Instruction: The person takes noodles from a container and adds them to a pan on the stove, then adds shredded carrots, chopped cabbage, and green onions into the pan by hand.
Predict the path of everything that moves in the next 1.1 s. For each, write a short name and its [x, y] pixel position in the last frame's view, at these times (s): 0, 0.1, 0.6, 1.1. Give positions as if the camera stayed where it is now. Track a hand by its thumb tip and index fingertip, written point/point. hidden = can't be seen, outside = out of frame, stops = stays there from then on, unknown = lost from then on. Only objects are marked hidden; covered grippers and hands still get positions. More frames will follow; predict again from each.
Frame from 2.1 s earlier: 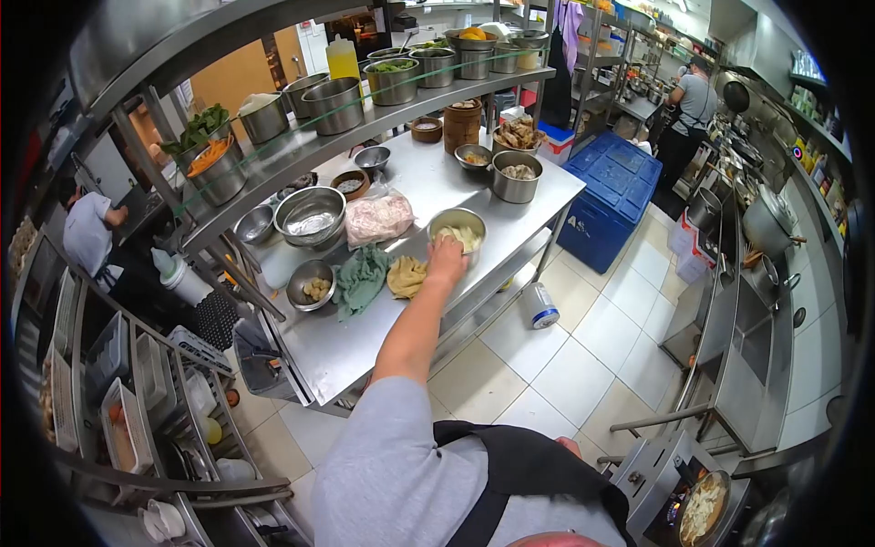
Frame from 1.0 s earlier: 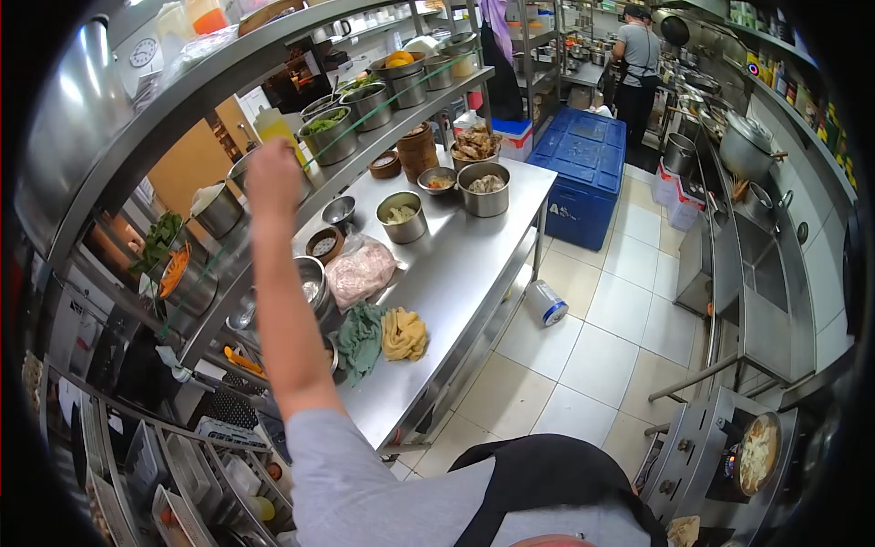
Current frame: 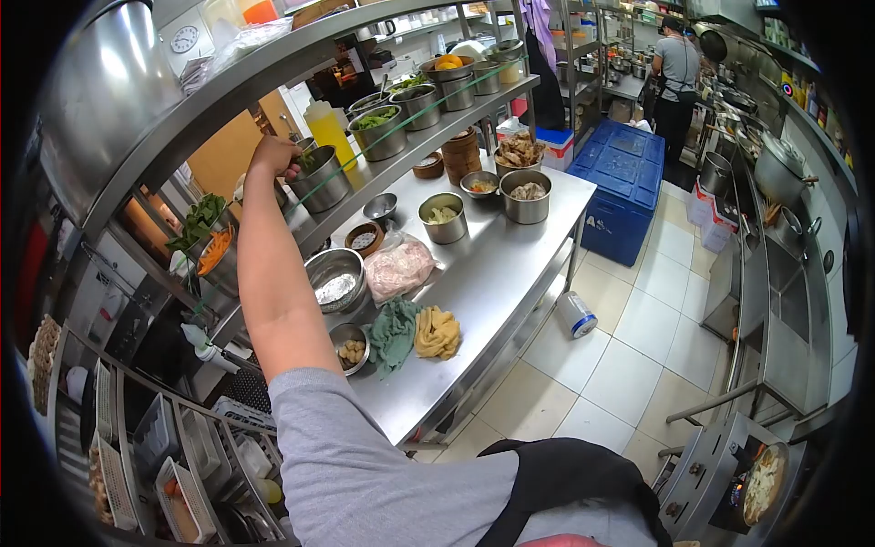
pinch of chopped green onions: [302, 161] [297, 157] [657, 344] [805, 455]
left hand: [297, 149]/[297, 150] [297, 146]/[297, 147] [549, 177]/[557, 176] unknown
right hand: [626, 483]/[626, 488] [627, 484]/[626, 490] [623, 510]/[617, 517] outside

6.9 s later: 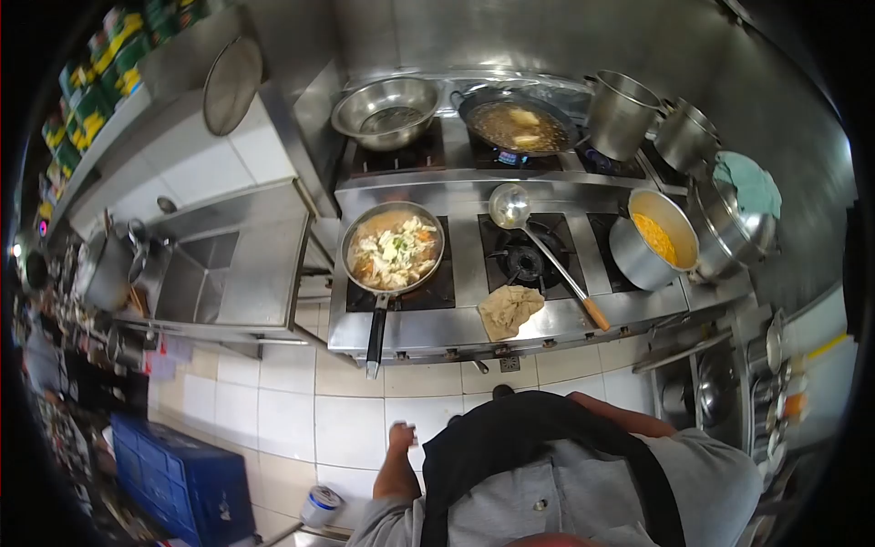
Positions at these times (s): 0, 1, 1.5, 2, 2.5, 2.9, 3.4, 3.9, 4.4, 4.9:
wire mesh skimmer: hidden [547, 121] [562, 116] [564, 121] [560, 106] [557, 98] [560, 121] hidden hidden hidden
pale piece of fried food: [525, 139] [525, 139] [544, 114] [549, 122] [551, 116] [548, 125] hidden hidden hidden hidden
left hand: [413, 423]/[407, 417] [445, 455]/[440, 455] [434, 428]/[431, 426] [436, 451]/[431, 448] [442, 435]/[439, 435] [450, 435]/[446, 435] [454, 435]/[449, 436] [443, 437]/[441, 438] [433, 446]/[428, 446] [427, 456]/[422, 454]
right hand: [556, 413]/[559, 413] [540, 143]/[542, 143] [565, 155]/[566, 151] [567, 156]/[568, 152] [582, 159]/[579, 156] [586, 153]/[586, 156] [570, 154]/[568, 152] [575, 142]/[563, 153] [545, 364]/[546, 368] [542, 342]/[543, 341]

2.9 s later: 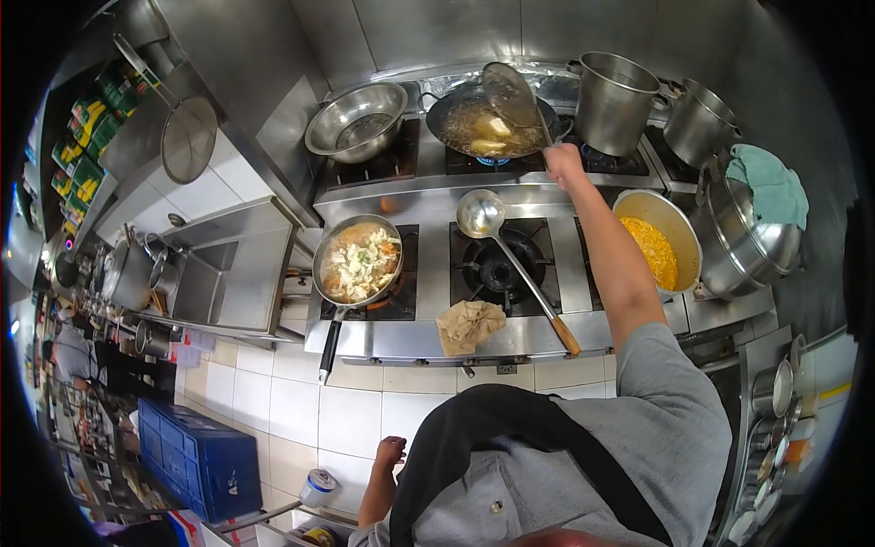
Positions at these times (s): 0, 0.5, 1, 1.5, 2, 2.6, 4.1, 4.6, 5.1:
wire mesh skimmer: [509, 94] [517, 120] hidden hidden hidden hidden hidden hidden hidden
left hand: [404, 440]/[403, 439] [407, 441]/[406, 440] [397, 442]/[398, 442] [389, 448]/[388, 447] [380, 456]/[378, 453] [385, 446]/[389, 443] [414, 453]/[414, 451] [449, 433]/[448, 430] [420, 420]/[419, 432]
right hand: [548, 155]/[548, 160] [530, 157]/[530, 155] [530, 145]/[517, 159] [505, 384]/[509, 386] [513, 356]/[517, 354] [525, 357]/[521, 362] [531, 355]/[515, 364] [537, 400]/[541, 405] [556, 408]/[555, 407]

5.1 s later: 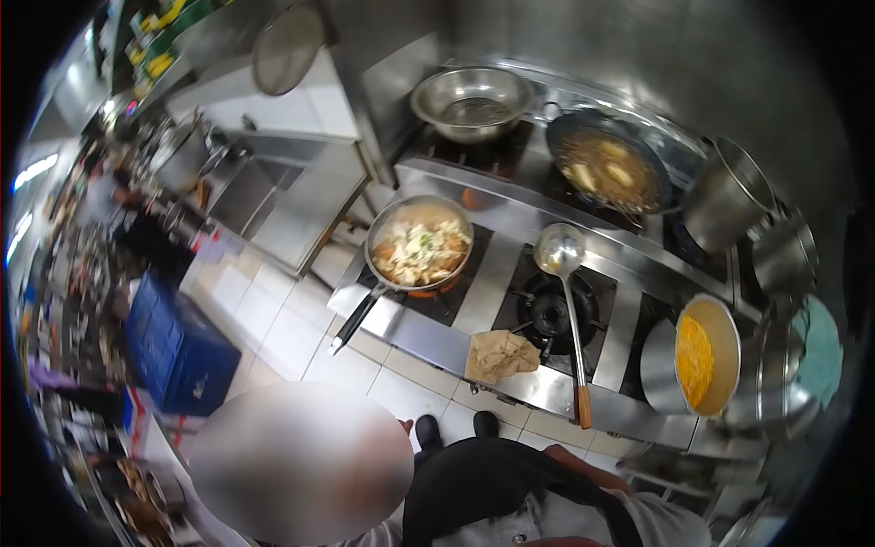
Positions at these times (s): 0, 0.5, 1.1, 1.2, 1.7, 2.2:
left hand: [411, 422]/[403, 432] [393, 437]/[383, 442] [385, 483]/[385, 490] [377, 495]/[376, 501] [264, 485]/[270, 489] unknown
right hand: [538, 463]/[537, 462] [522, 451]/[525, 454] [493, 439]/[501, 439] [482, 436]/[489, 433] [379, 418]/[387, 413] [303, 439]/[305, 437]

